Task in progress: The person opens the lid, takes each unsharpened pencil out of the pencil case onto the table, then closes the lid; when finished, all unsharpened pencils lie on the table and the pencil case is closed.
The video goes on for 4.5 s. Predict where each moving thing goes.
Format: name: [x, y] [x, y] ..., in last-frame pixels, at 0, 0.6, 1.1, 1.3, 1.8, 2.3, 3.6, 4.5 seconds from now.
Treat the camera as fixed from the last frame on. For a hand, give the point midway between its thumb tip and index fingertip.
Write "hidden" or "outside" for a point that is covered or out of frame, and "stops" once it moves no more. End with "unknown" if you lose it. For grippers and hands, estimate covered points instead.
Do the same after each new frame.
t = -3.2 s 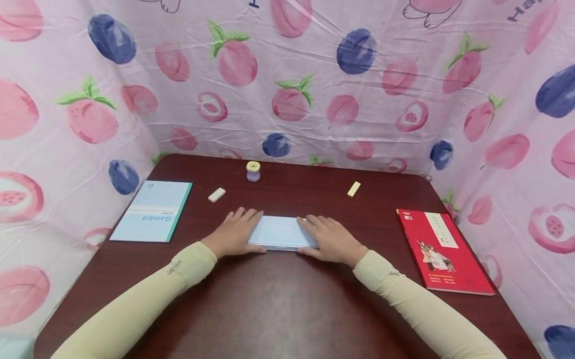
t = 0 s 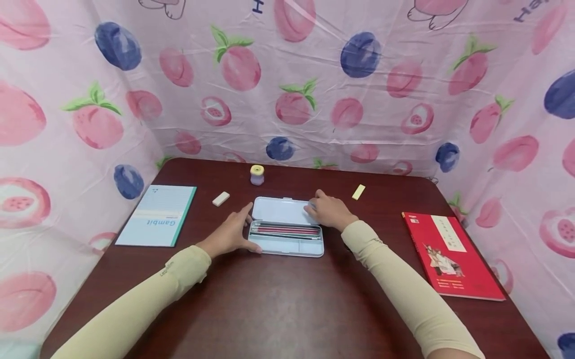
red pencil: [287, 229] [287, 229] [287, 229] [287, 229] [287, 229] [286, 228] [292, 227] [321, 227]
right hand: [313, 207] [321, 215] [321, 234] [320, 234] [321, 234] [322, 234] [331, 230] [358, 231]

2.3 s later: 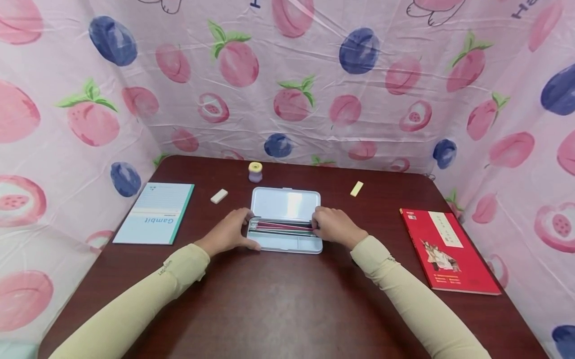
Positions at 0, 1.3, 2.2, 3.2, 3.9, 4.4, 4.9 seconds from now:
red pencil: [285, 225] [291, 224] [321, 225] [345, 226] [358, 229] stops
right hand: [321, 231] [330, 227] [357, 228] [377, 231] [391, 232] [387, 232] [383, 230]

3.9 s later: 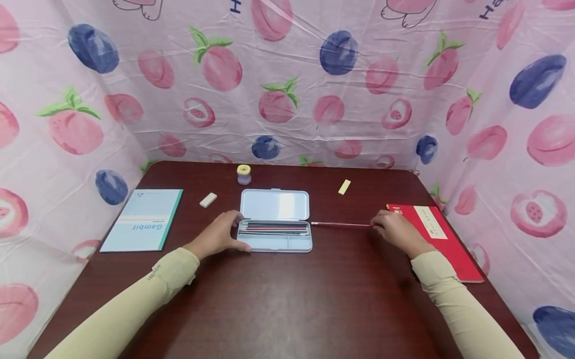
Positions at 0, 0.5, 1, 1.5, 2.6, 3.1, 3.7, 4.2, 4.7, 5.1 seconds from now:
right hand: [378, 228] [374, 228] [370, 226] [351, 215] [310, 232] stops

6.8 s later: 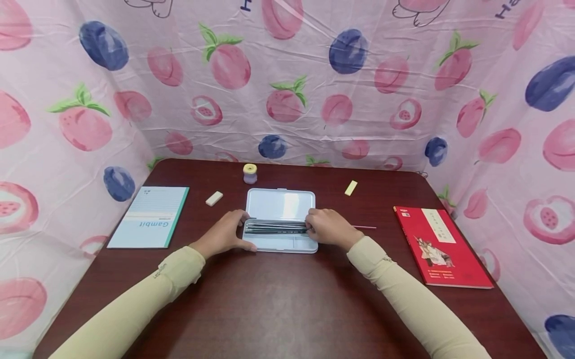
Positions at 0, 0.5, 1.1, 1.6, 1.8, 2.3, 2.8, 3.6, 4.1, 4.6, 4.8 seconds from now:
dark blue pencil: [281, 226] [287, 226] [304, 225] [315, 227] [320, 228] [329, 228] [335, 229] [342, 231] [347, 233] stops
right hand: [317, 230] [324, 228] [342, 231] [353, 233] [358, 233] [367, 234] [370, 236] [377, 237] [381, 238] [379, 238] [372, 235]

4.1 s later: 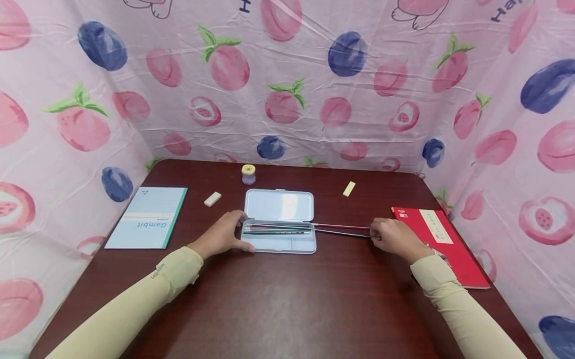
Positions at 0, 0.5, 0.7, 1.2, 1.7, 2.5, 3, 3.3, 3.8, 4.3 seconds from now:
dark blue pencil: [346, 233] [347, 233] [346, 233] [370, 237] stops
black pencil: hidden hidden hidden hidden [279, 226] [280, 226] [280, 226] [281, 224] [286, 225] [295, 226]
right hand: [379, 239] [377, 239] [370, 235] [335, 226] [315, 231] [313, 231] [313, 231] [314, 231] [318, 230] [328, 232]

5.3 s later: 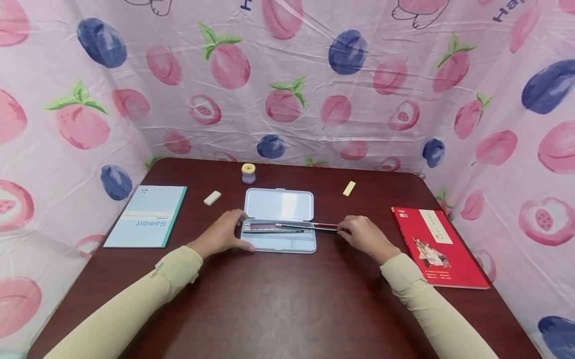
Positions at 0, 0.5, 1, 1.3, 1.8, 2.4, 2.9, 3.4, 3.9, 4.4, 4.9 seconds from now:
black pencil: [309, 227] [316, 228] [324, 230] [329, 230] [338, 231] [345, 233] [349, 235] [348, 236] [347, 236] [339, 234] [339, 234]
right hand: [343, 233] [350, 234] [358, 236] [362, 237] [371, 238] [378, 239] [383, 241] [381, 241] [379, 239] [339, 226] [315, 231]

